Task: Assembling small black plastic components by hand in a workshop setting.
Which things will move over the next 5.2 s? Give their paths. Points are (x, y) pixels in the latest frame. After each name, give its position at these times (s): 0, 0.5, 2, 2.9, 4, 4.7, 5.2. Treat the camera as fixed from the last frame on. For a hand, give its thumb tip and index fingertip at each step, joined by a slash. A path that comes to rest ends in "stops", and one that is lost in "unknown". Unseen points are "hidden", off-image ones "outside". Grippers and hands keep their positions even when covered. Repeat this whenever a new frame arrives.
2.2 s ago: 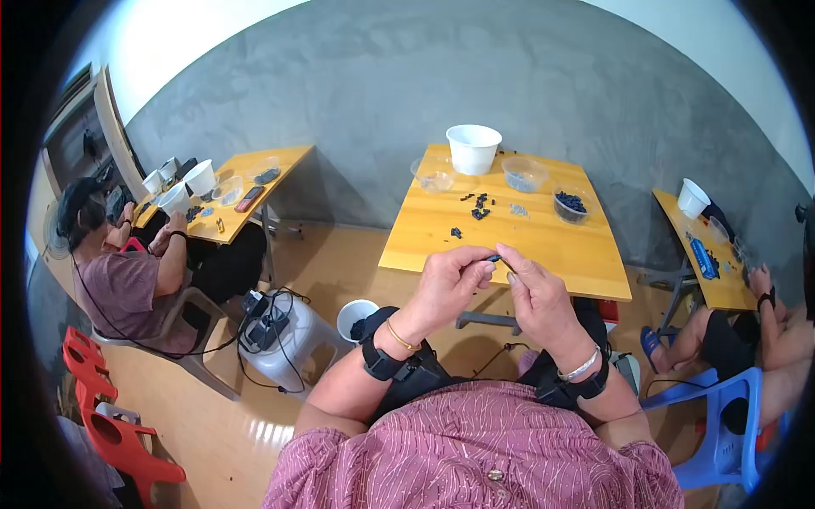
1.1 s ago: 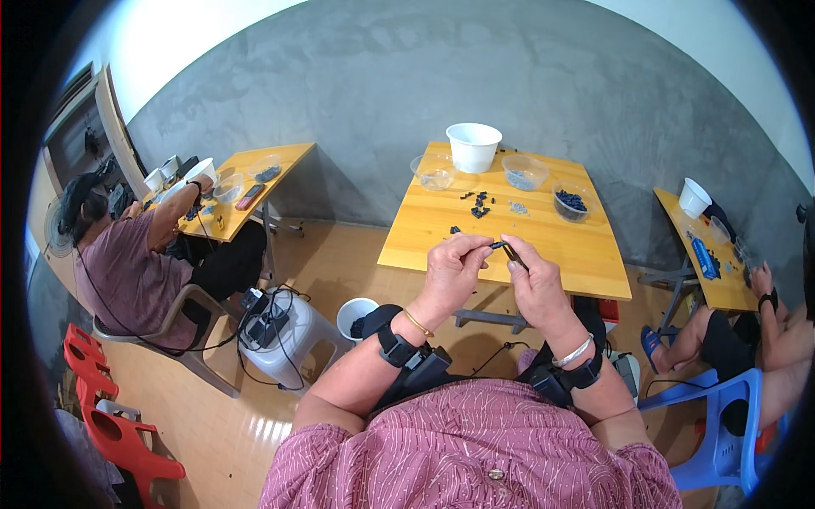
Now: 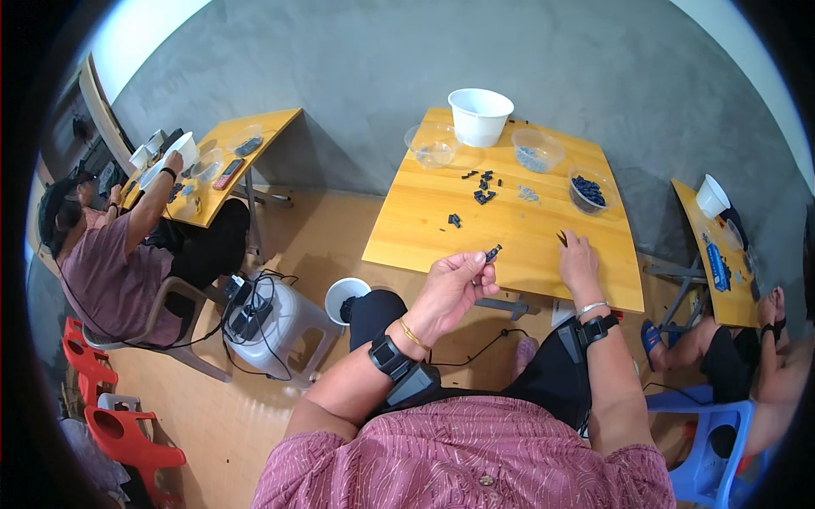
small black plastic assembly: (492, 253) (493, 256) (504, 264) hidden (509, 255) hidden hidden
left hand: (477, 255)/(489, 266) (478, 255)/(486, 264) (498, 271)/(498, 266) (491, 272)/(492, 274) (496, 256)/(497, 264) (494, 257)/(497, 263) (495, 266)/(498, 270)
right hand: (562, 251)/(565, 236) (519, 255)/(516, 241) (513, 238)/(509, 234) (503, 246)/(499, 246) (523, 259)/(521, 253) (599, 191)/(602, 186) (505, 202)/(505, 199)

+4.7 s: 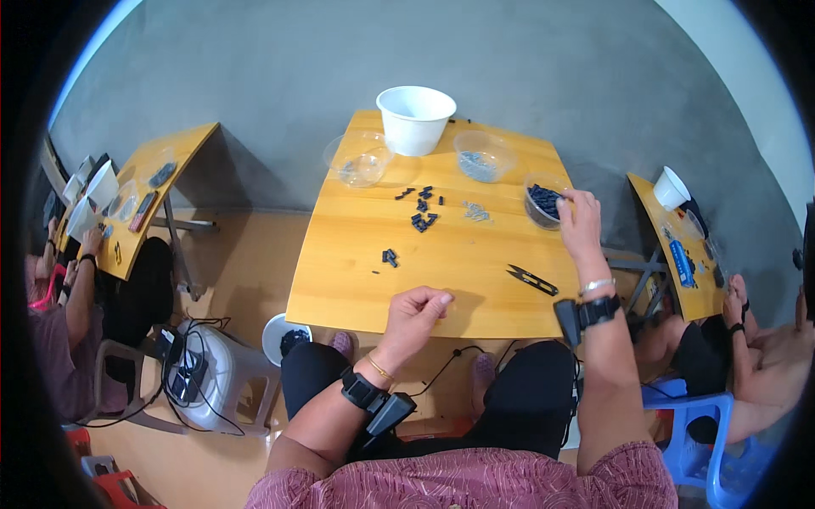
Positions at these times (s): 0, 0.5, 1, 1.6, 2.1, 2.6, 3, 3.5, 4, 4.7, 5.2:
small black plastic piece: hidden hidden (440, 219) (441, 300) (436, 299) (432, 290) (434, 290) (435, 290) (435, 289) (438, 297) (437, 302)
left hand: (441, 302)/(446, 307) (444, 313)/(448, 316) (444, 313)/(448, 316) (435, 302)/(442, 297) (433, 304)/(439, 298) (426, 297)/(433, 288) (427, 298)/(432, 288) (429, 298)/(433, 291) (429, 295)/(433, 288) (430, 303)/(436, 299) (432, 307)/(437, 303)
right hand: (562, 208)/(565, 201) (448, 224)/(447, 221) (446, 226)/(444, 222) (463, 289)/(461, 285) (471, 243)/(472, 241) (459, 264)/(455, 262) (445, 284)/(443, 283) (440, 288)/(440, 289) (447, 294)/(444, 269) (452, 207)/(447, 203) (428, 214)/(427, 211)

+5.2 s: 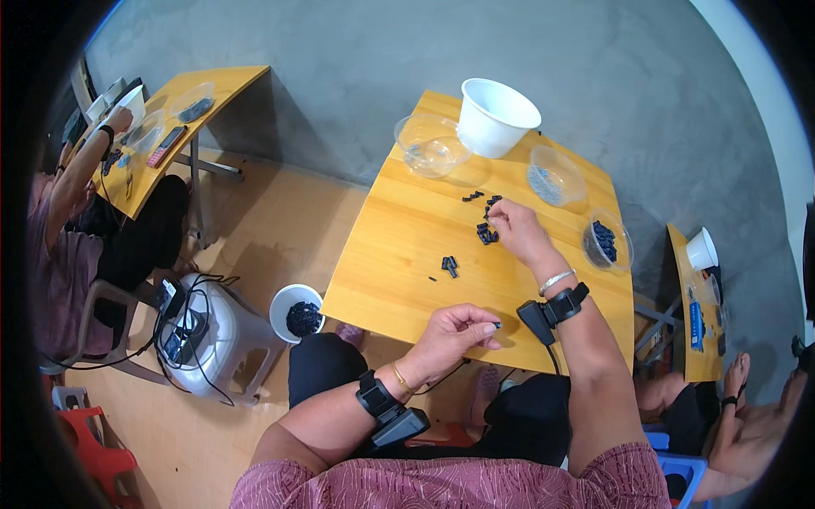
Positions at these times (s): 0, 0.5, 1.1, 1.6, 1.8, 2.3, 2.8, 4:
small black plastic sleeve: hidden hidden hidden hidden hidden (523, 303) (511, 313) (510, 315)
right hand: (494, 221)/(493, 219) (501, 223)/(502, 221) (486, 216)/(495, 215) (515, 256)/(517, 260) (530, 286)/(529, 285) (526, 301)/(522, 295) (518, 315)/(518, 309) (511, 323)/(517, 316)

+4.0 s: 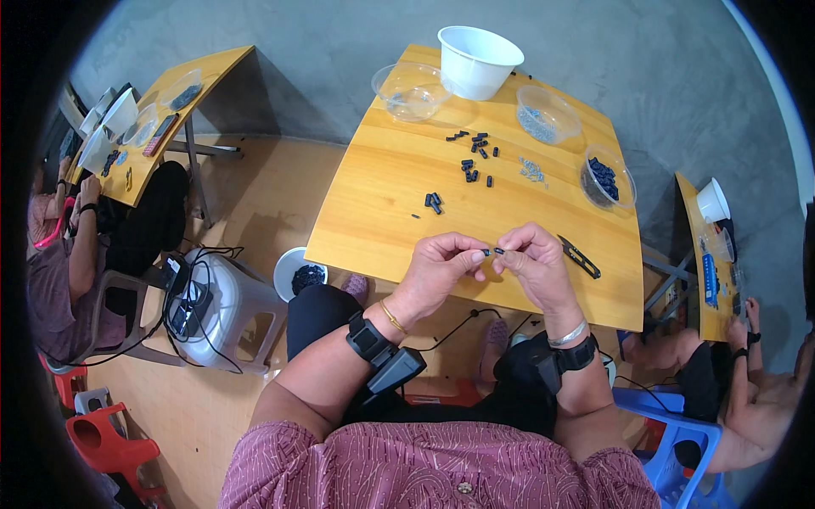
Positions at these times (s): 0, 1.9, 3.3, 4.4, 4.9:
left hand: (477, 257)/(485, 252) (486, 263)/(490, 259) (487, 276)/(486, 279) (484, 245)/(483, 254) (478, 252)/(481, 257)
right hand: (501, 259)/(507, 252) (500, 274)/(502, 269) (499, 231)/(490, 230) (502, 257)/(504, 248) (499, 255)/(499, 248)

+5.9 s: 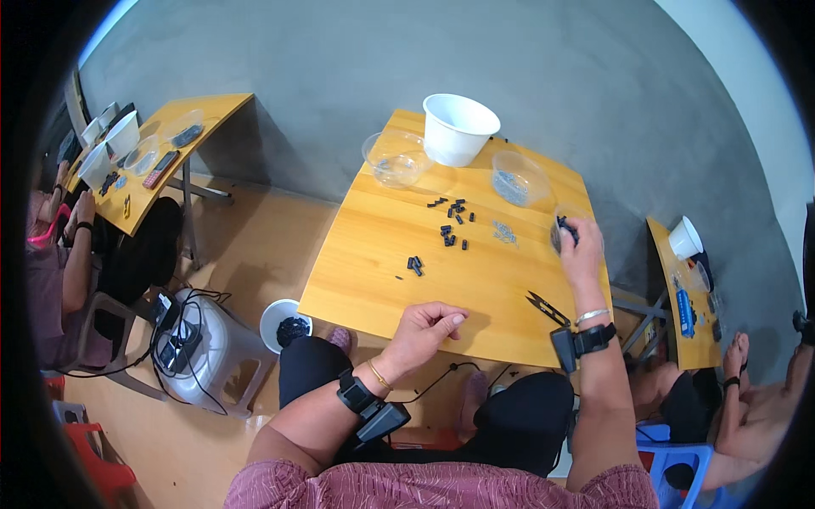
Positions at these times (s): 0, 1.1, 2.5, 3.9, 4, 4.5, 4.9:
tiny gray insert: hidden hidden hidden (474, 296) (471, 297) (457, 304) (458, 305)
left hand: (458, 322)/(465, 321) (435, 302)/(449, 311) (442, 310)/(453, 308) stops
right hand: (562, 234)/(565, 228) (449, 310)/(446, 298) (496, 278)/(497, 273) (478, 300)/(472, 288) (472, 301)/(468, 292) (464, 311)/(459, 298) (454, 316)/(451, 303)

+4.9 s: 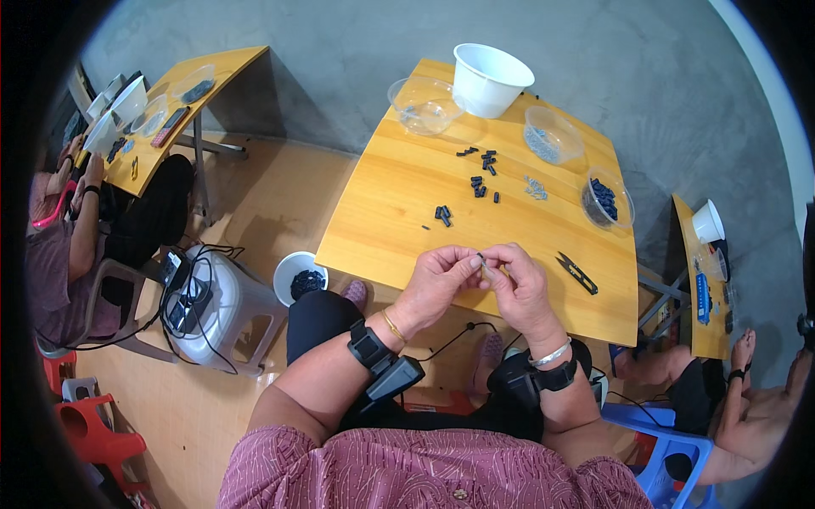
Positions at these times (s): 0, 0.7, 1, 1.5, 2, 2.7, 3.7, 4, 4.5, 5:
small black plastic piece: (480, 257) (485, 262) (483, 262) (484, 260) (480, 261) (486, 265) (489, 268) (489, 270) (488, 274) (480, 273)
left hand: (472, 264)/(482, 263) (475, 269)/(483, 263) (473, 267)/(484, 263) (478, 268)/(485, 265) (477, 269)/(482, 261) (481, 274)/(487, 266) (482, 275)/(487, 272) (482, 278)/(487, 276) (481, 282)/(487, 277) (475, 282)/(481, 275)
right hand: (486, 272)/(485, 259) (495, 263)/(498, 260) (500, 262)/(500, 259) (496, 260)/(498, 260) (489, 266)/(491, 267) (497, 263)/(499, 263) (492, 276)/(493, 246) (474, 296)/(484, 248) (513, 190)/(515, 190) (495, 167)/(495, 164)

